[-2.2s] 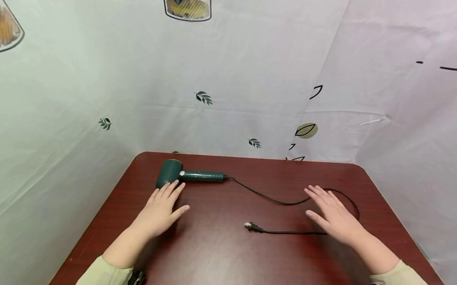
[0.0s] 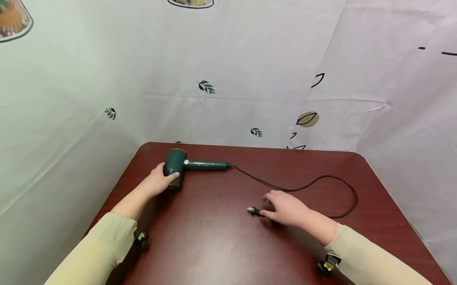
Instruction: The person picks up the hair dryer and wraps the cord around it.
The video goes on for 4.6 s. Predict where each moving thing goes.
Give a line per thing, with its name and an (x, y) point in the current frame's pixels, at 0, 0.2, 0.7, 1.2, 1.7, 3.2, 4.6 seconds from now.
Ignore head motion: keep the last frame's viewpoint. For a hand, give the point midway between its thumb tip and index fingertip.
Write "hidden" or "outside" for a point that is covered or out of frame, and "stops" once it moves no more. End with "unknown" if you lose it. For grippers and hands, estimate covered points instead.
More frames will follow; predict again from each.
dark green hair dryer: (181, 163) (181, 163) (181, 163) (182, 163) (181, 164) (192, 160) (204, 174)
black power cord with plug: (318, 179) (317, 180) (318, 183) (319, 182) (315, 185) (315, 197) (263, 235)
left hand: (165, 168) (164, 166) (166, 166) (167, 163) (169, 163) (179, 160) (193, 173)
right hand: (260, 210) (255, 215) (254, 218) (252, 218) (250, 215) (226, 186) (198, 143)

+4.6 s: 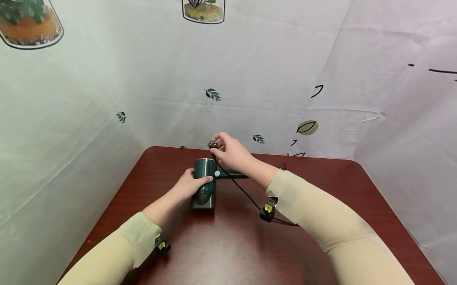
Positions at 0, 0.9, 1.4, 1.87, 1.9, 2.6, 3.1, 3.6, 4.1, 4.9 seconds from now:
dark green hair dryer: (210, 176) (214, 181) (214, 182) (213, 183) (213, 183) (213, 187) (215, 192) (212, 189) (209, 187) (206, 186)
black power cord with plug: (278, 221) (281, 227) (278, 239) (267, 253) (267, 254) (244, 260) (237, 261) (213, 262) (212, 248) (215, 226)
left hand: (199, 175) (202, 179) (202, 180) (202, 182) (202, 182) (201, 183) (204, 187) (201, 184) (198, 183) (196, 184)
right hand: (207, 146) (210, 143) (216, 142) (232, 142) (233, 142) (249, 140) (255, 141) (267, 145) (280, 155) (297, 166)

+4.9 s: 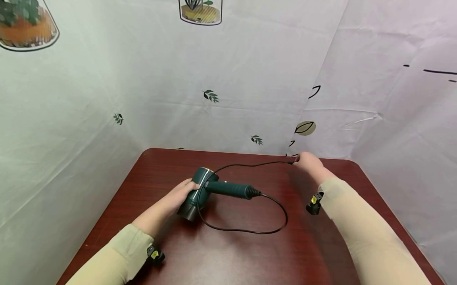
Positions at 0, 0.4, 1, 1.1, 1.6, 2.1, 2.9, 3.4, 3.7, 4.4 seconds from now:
dark green hair dryer: (204, 188) (201, 187) (196, 182) (196, 181) (191, 178) (189, 177) (182, 171) (176, 167) (173, 167) (171, 166)
black power cord with plug: (214, 228) (216, 217) (224, 216) (223, 216) (214, 225) (235, 170) (253, 172) (254, 169) (254, 168) (249, 169)
left hand: (194, 185) (191, 186) (186, 184) (185, 184) (180, 181) (180, 183) (171, 178) (162, 172) (158, 171) (155, 170)
right hand: (295, 166) (303, 169) (315, 178) (317, 178) (329, 182) (336, 186) (347, 188) (352, 190) (353, 191) (339, 191)

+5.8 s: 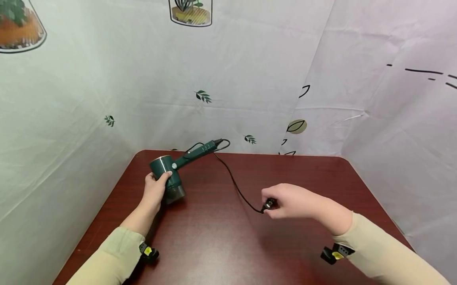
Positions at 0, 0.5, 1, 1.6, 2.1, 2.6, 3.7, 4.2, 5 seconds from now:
dark green hair dryer: (171, 168) (177, 170) (186, 171) (190, 174) (191, 177) (192, 180) (203, 188) (204, 190) (206, 196)
black power cord with plug: (228, 169) (227, 168) (227, 168) (223, 174) (222, 153) (238, 192) (220, 202) (220, 206) (218, 214)
left hand: (156, 171) (163, 172) (172, 172) (177, 174) (182, 175) (185, 178) (190, 184) (191, 186) (194, 190)
right hand: (267, 212) (241, 214) (223, 210) (208, 201) (199, 186) (196, 170) (208, 147) (217, 143) (244, 140)

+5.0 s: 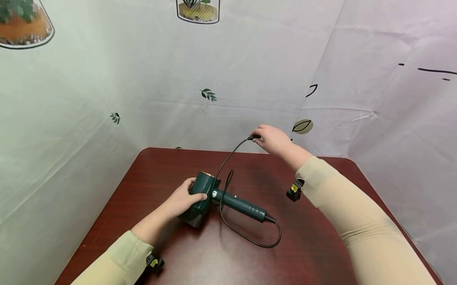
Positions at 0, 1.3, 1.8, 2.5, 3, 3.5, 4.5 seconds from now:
dark green hair dryer: (210, 195) (208, 198) (207, 198) (207, 200) (205, 199) (204, 199) (200, 200)
black power cord with plug: (222, 214) (217, 224) (214, 228) (244, 177) (243, 177) (243, 177) (246, 182)
right hand: (249, 140) (281, 151) (296, 152) (307, 159) (313, 164) (316, 163) (329, 161)

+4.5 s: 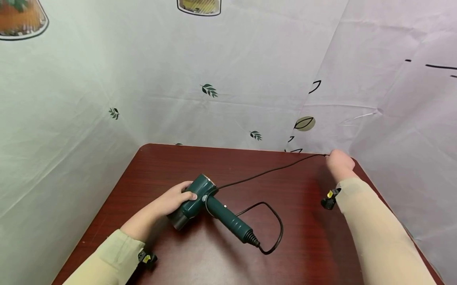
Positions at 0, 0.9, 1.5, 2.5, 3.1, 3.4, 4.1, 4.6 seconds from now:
dark green hair dryer: (201, 198) (194, 195) (187, 189) (182, 185) (173, 171) (171, 169) (159, 162) (155, 161)
black power cord with plug: (246, 180) (249, 177) (250, 173) (250, 166) (249, 160) (249, 162) (247, 164) (247, 168)
left hand: (192, 192) (183, 187) (175, 186) (172, 186) (162, 170) (158, 168) (145, 165) (138, 165)
right hand: (331, 159) (341, 166) (349, 173) (358, 179) (353, 181) (355, 187) (348, 184) (356, 191)

